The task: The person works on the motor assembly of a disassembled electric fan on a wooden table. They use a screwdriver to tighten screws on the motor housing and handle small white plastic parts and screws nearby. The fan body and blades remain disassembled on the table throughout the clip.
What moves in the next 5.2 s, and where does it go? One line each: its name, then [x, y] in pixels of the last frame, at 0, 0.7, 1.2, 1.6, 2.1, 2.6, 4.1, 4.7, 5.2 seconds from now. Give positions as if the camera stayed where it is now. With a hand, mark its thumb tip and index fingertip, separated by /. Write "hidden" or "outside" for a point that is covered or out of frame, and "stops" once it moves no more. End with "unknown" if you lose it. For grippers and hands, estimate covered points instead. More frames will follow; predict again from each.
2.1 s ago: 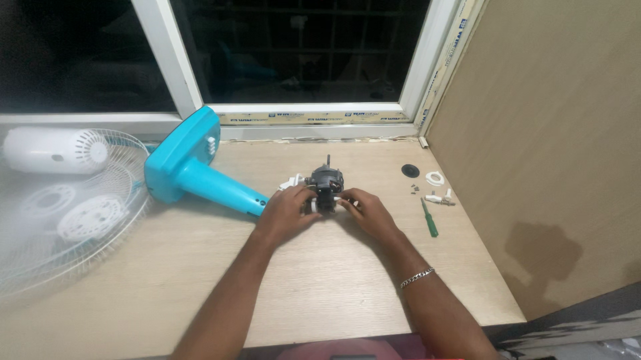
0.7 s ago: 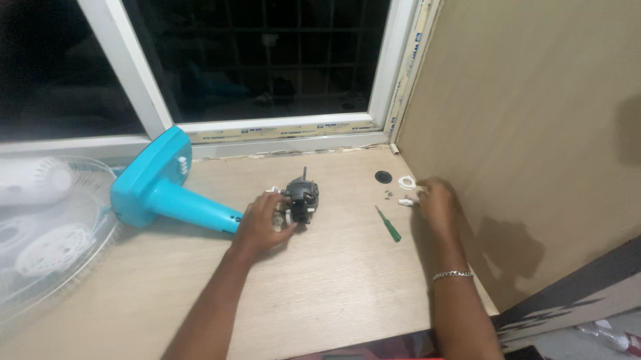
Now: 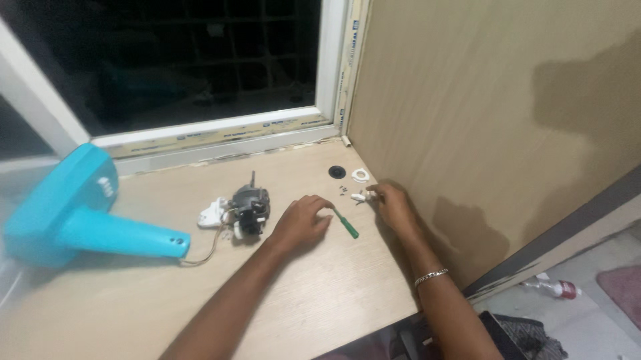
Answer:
white plastic oscillation knob: [368, 194] [371, 194] [367, 186] [295, 186] [255, 221] [247, 224] stops
dark fan motor assembly: [249, 209] [249, 209] [249, 209] [221, 216] [207, 224] [209, 221] [203, 222] stops
left hand: [330, 218]/[331, 210] [363, 212]/[358, 195] [300, 192]/[295, 180] [250, 246]/[238, 219] [239, 254]/[228, 219] [240, 247]/[233, 219] [233, 245]/[218, 217] stops
right hand: [374, 199]/[369, 190] [380, 201]/[377, 200] [367, 195]/[369, 196] [297, 191]/[300, 185] [258, 218]/[258, 220] [252, 224]/[251, 224] [258, 224]/[257, 222] [255, 229]/[249, 221] [255, 228]/[250, 222]

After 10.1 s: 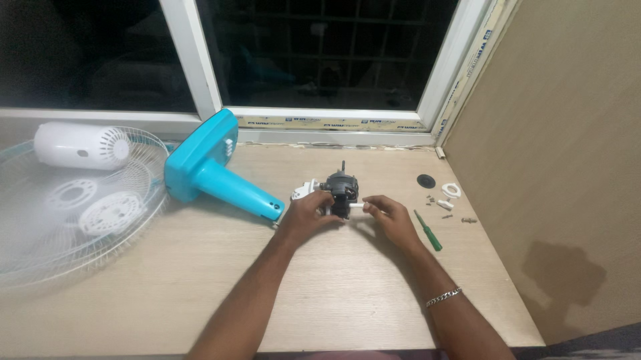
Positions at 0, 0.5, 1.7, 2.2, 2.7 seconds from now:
left hand: [343, 223]/[334, 200] [342, 222]/[335, 200] [340, 219]/[332, 203] [342, 220]/[334, 201] [233, 182]/[207, 185]
right hand: [365, 207]/[359, 201] [364, 210]/[360, 201] [370, 209]/[369, 201] [368, 211]/[364, 197] [351, 206]/[362, 185]

